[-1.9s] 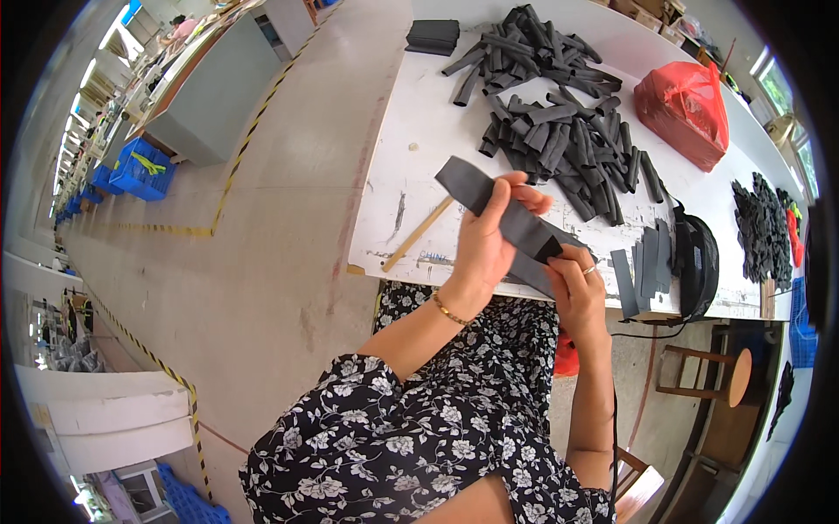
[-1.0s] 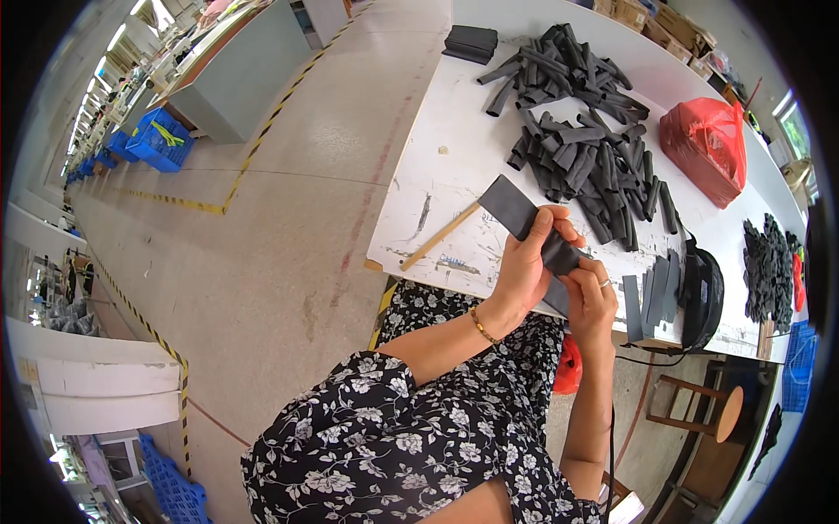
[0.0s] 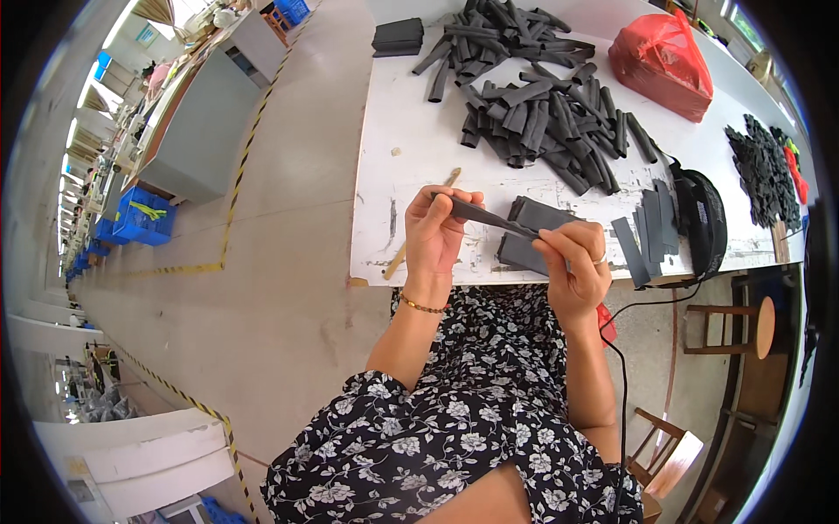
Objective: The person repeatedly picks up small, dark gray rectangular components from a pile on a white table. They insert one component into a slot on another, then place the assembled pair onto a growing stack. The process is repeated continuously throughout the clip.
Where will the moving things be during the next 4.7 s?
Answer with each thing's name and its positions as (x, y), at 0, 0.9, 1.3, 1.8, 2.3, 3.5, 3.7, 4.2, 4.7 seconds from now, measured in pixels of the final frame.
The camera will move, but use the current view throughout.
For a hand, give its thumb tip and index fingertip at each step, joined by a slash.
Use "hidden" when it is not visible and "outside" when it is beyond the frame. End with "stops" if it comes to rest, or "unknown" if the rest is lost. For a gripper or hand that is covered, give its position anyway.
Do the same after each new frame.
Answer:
dark gray fabric sleeve: (485, 216) (563, 224) stops
dark gray fabric sleeve: hidden hidden (459, 101) (441, 122) (448, 154) (485, 181) (478, 185) (456, 203) (445, 203)
flat gray insert strip: (631, 252) (631, 252) (620, 242) (620, 206) (540, 227) (561, 232) (549, 227) (521, 251) (508, 241)
left hand: (439, 200)/(448, 189) (450, 143)/(449, 143) (461, 95)/(453, 104) (450, 131)/(451, 129) (452, 155)/(463, 154) (501, 192)/(505, 176) (517, 204)/(504, 175) (503, 204)/(525, 210) (488, 202)/(512, 204)
right hand: (537, 240)/(546, 232) (592, 257)/(601, 252) (615, 254)/(623, 248) (618, 219)/(624, 214) (534, 247)/(540, 213) (556, 232)/(553, 212) (543, 234)/(550, 205) (515, 257)/(522, 239) (514, 258)/(520, 242)

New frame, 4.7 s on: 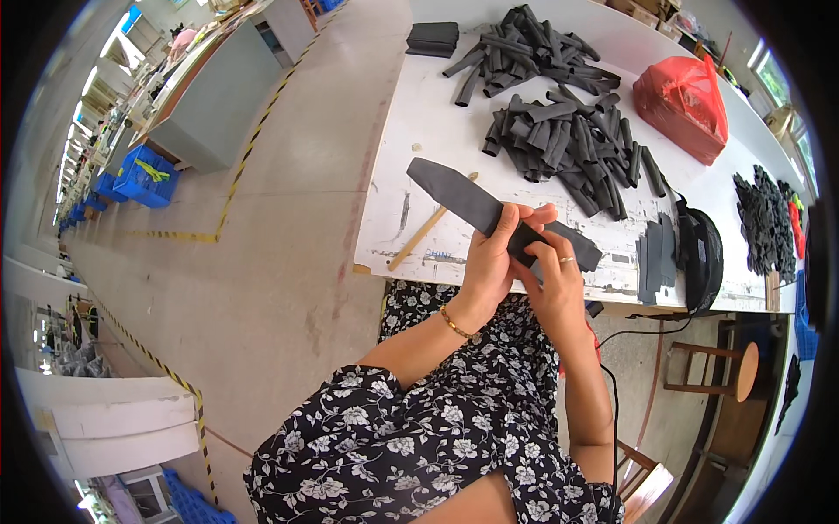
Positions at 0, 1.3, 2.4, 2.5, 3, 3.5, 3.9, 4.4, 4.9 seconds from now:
dark gray fabric sleeve: (465, 200) (492, 215) (482, 208) (486, 212) (533, 209) (536, 224) (518, 241) (541, 260) (537, 266)
left hand: (509, 205)/(530, 212) (512, 202)/(535, 205) (487, 190)/(522, 181) (485, 195)/(520, 189) (520, 213)/(523, 211) (524, 231)/(527, 230) (505, 202)/(524, 194) (510, 218)/(524, 218) (536, 272)/(534, 283)
right hand: (524, 264)/(533, 249) (544, 255)/(552, 251) (560, 221)/(551, 212) (546, 228)/(538, 235) (550, 268)/(568, 244) (572, 256)/(564, 254) (568, 257)/(556, 263) (574, 271)/(573, 271) (570, 285)/(570, 285)

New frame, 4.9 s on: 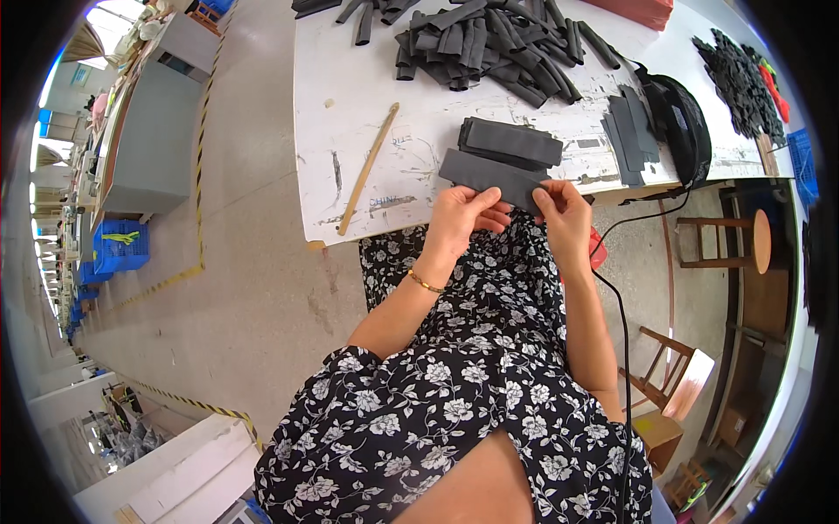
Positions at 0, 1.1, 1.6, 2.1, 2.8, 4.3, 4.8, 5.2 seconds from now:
dark gray fabric sleeve: hidden (440, 29) (427, 36) (440, 91) (442, 111) (394, 114) (394, 130) (428, 135)
flat gray insert strip: hidden hidden (618, 123) (623, 126) (520, 158) (478, 157) (470, 153) (488, 162)
left hand: (493, 186)/(496, 198) (455, 28)/(439, 22) (424, 34)/(439, 41) (442, 89)/(449, 89) (446, 99)/(452, 101) (430, 106)/(455, 106) (422, 113)/(453, 108) (404, 106)/(431, 95)
right hand: (538, 189)/(538, 189) (605, 157)/(623, 154) (605, 145)/(608, 143) (621, 135)/(628, 124) (521, 177)/(521, 136) (496, 188)/(500, 165) (490, 177)/(490, 160) (488, 177)/(494, 170)

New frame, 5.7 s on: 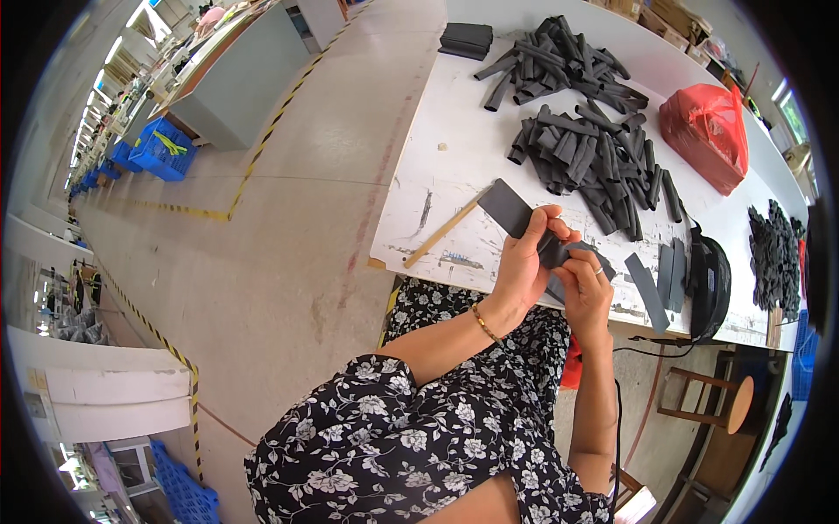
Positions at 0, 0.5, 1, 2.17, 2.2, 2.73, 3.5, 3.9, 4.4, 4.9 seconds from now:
dark gray fabric sleeve: (522, 223) (523, 223) (544, 240) (594, 258) stops
dark gray fabric sleeve: hidden hidden hidden hidden hidden (553, 150) (523, 195) (529, 205) (529, 207) (518, 207)
flat gray insert strip: (646, 291) (646, 291) (646, 291) (651, 285) (650, 283) (647, 295) (587, 262) (576, 268) (586, 257) (573, 260)
left hand: (536, 210)/(555, 211) (528, 207)/(551, 207) (514, 206)/(538, 200) (546, 124)/(542, 126) (545, 122)/(540, 124) (552, 146)/(552, 147) (537, 182)/(535, 188) (543, 198)/(541, 199) (546, 205)/(540, 192) (552, 211)/(556, 188)
right hand: (560, 269)/(566, 265) (551, 266)/(562, 263) (567, 265)/(575, 260) (637, 296)/(651, 290) (644, 291)/(658, 285) (642, 299)/(644, 295) (579, 285)/(594, 255) (578, 283)/(580, 263) (596, 279)/(595, 258) (566, 274)/(579, 248)

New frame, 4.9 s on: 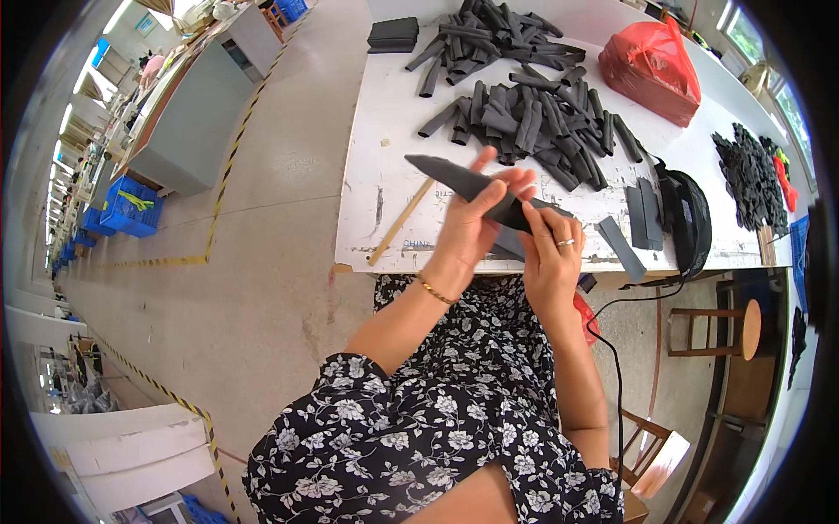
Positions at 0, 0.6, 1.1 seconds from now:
dark gray fabric sleeve: (459, 181) (452, 192) (466, 197)
left hand: (492, 176)/(494, 153) (489, 188)/(511, 198) (483, 181)/(505, 175)
right hand: (524, 235)/(529, 206) (506, 235)/(510, 225) (523, 240)/(526, 237)

